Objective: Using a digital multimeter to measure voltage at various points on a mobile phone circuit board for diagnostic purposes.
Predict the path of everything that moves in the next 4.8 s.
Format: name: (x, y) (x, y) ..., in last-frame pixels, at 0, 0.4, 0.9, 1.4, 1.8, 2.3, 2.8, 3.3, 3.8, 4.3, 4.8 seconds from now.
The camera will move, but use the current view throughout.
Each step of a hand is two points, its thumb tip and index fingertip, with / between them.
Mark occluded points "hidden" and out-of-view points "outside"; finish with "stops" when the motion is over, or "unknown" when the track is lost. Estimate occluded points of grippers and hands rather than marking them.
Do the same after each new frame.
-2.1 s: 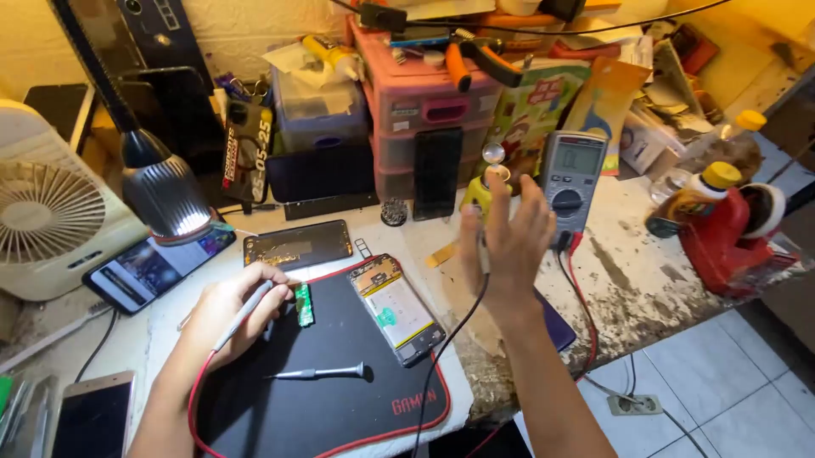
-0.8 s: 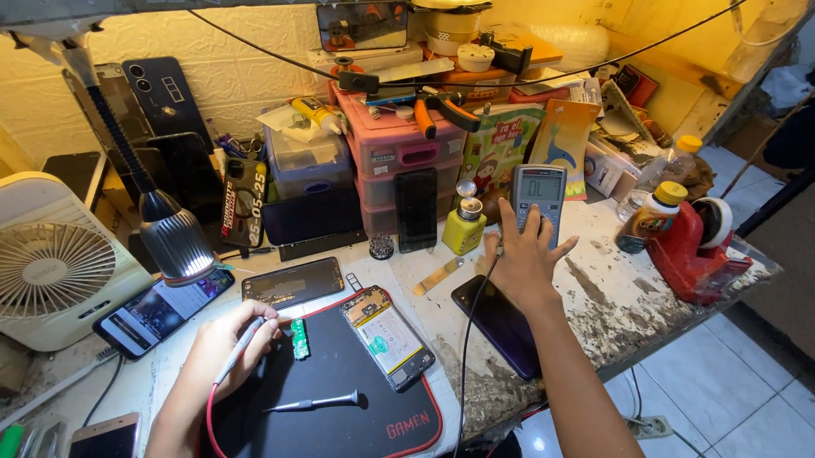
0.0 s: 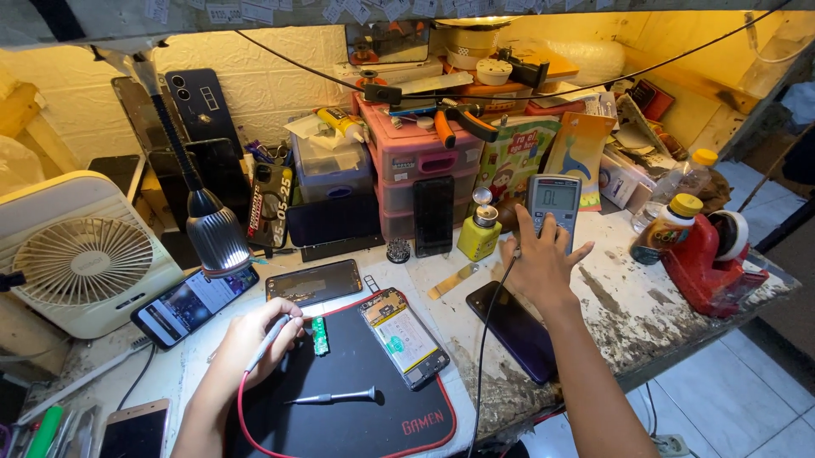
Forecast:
grey test probe with red lead: (267, 342) (276, 344) (278, 339) (274, 338) (292, 349) (259, 341) stops
grey test probe with black lead: (517, 247) (441, 272) (355, 312) (370, 310) (382, 303) (379, 308) (375, 306) (376, 308) stops
left hand: (300, 321)/(303, 327) (298, 328)/(299, 323) (299, 317)/(305, 313) (300, 312)/(302, 297) (311, 326)/(313, 319) (299, 329)/(302, 326) (303, 333)/(301, 336) (301, 331)/(301, 333) (304, 332)/(303, 333) (309, 334)/(306, 336) (317, 332)/(310, 337)
right hand: (511, 240)/(518, 209) (404, 238)/(392, 233) (325, 302)/(319, 306) (329, 295)/(311, 301) (347, 298)/(336, 302) (337, 318)/(327, 324) (334, 317)/(330, 318) (335, 320)/(330, 319) stops

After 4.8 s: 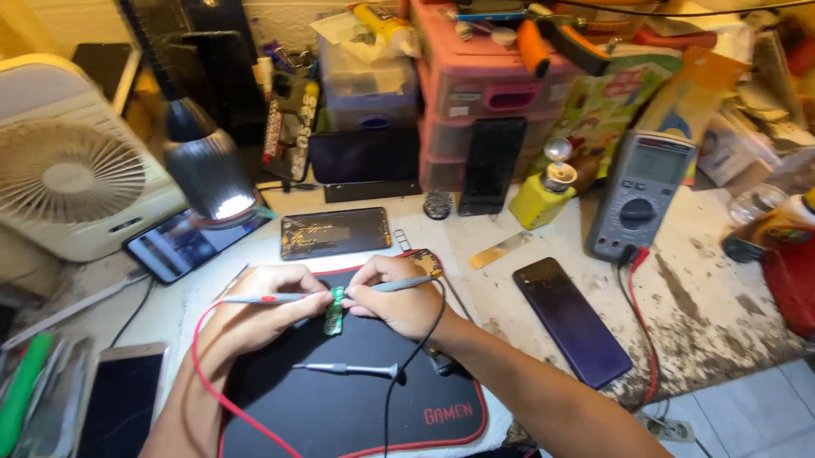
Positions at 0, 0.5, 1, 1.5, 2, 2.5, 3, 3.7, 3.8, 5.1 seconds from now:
left hand: (332, 301)/(323, 304) (316, 305)/(315, 307) (316, 307)/(314, 309) (318, 306)/(316, 309) (321, 306)/(319, 306) (320, 305)/(318, 306) (321, 311)/(320, 309) (325, 307)/(321, 305) (325, 306)/(321, 304) (322, 316)/(320, 316)

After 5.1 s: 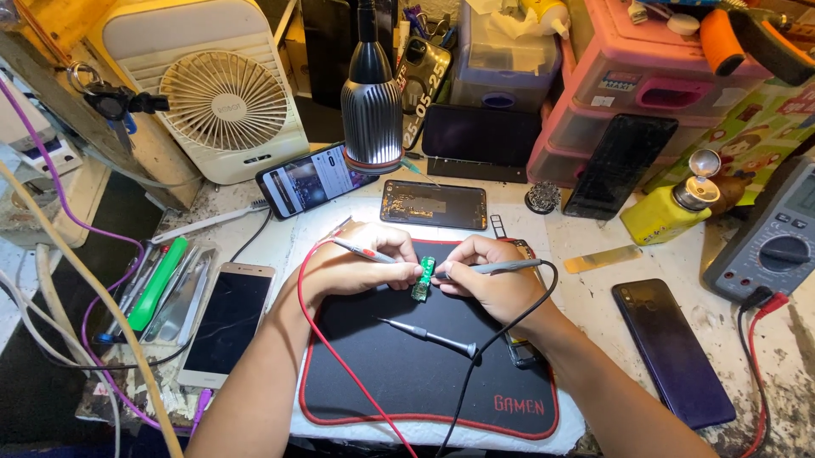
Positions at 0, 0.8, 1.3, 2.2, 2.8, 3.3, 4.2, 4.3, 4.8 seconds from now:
left hand: (421, 279)/(417, 279) (421, 279)/(418, 279) (418, 278)/(416, 279) (420, 278)/(416, 279) (417, 256)/(413, 257) (421, 264)/(417, 264) stops

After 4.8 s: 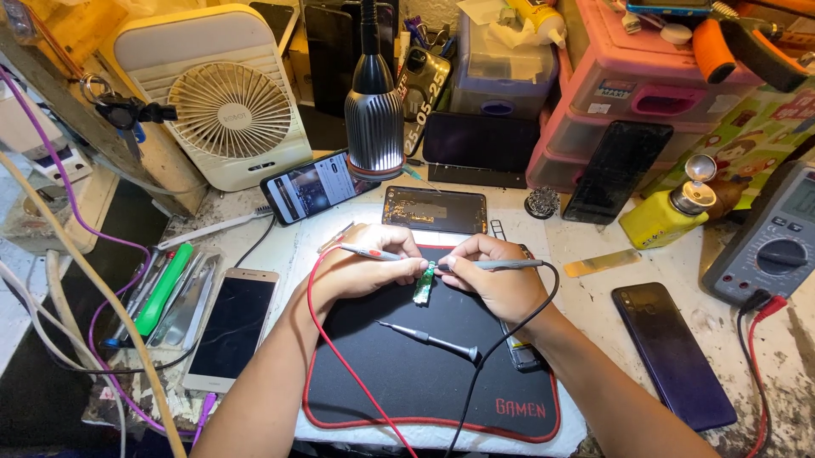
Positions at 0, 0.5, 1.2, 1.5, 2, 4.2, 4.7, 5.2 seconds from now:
grey test probe with red lead: (372, 253) (368, 253) (383, 257) (383, 258) (382, 261) (404, 250) (390, 255) (364, 239)
small green circuit board: (424, 284) (425, 283) (424, 281) (425, 282) (424, 283) (423, 286) (424, 279) (422, 241)
left hand: (422, 270)/(422, 271) (420, 265)/(420, 266) (416, 255)/(423, 243) (420, 259)/(426, 243) (419, 258)/(426, 246) (422, 257)/(428, 240) (420, 255)/(424, 238) (405, 225)/(410, 207)

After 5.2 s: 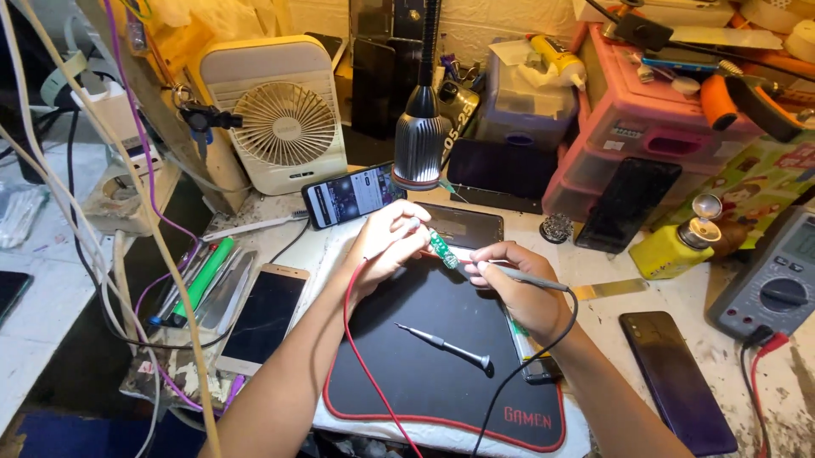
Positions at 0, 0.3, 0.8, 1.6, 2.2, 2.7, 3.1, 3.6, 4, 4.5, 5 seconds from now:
grey test probe with red lead: (388, 244) (385, 243) (387, 243) (389, 249) (398, 259) (404, 268) (406, 264) (395, 264) stops
grey test probe with black lead: (525, 277) (518, 280) (520, 279) (527, 279) (538, 276) (541, 279) (507, 287) stops
small green circuit board: (442, 249) (447, 250) (451, 250) (457, 251) (461, 257) (462, 269) (448, 298) stops
left hand: (428, 234)/(433, 218) (430, 235)/(435, 219) (435, 239)/(438, 222) (440, 248)/(443, 233) (446, 269)/(452, 251) (453, 286)/(457, 268) (450, 266)/(447, 265) (438, 281)/(437, 283) (439, 288)/(437, 289) stops
right hand: (475, 266)/(470, 259) (472, 266)/(464, 264) (473, 266)/(464, 264) (479, 258)/(474, 256) (487, 254)/(484, 252) (484, 257)/(485, 261) (464, 279)/(464, 280) stops

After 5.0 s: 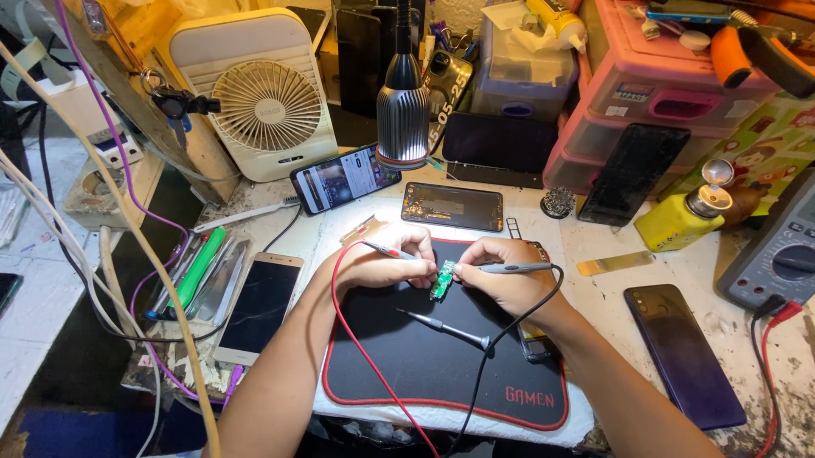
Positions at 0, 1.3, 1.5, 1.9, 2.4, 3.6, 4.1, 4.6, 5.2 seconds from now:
left hand: (439, 273)/(438, 273) (437, 271)/(437, 271) (437, 271)/(437, 271) (437, 272)/(438, 271) (437, 271)/(437, 272) (430, 277)/(425, 284) (431, 271)/(428, 274) stops

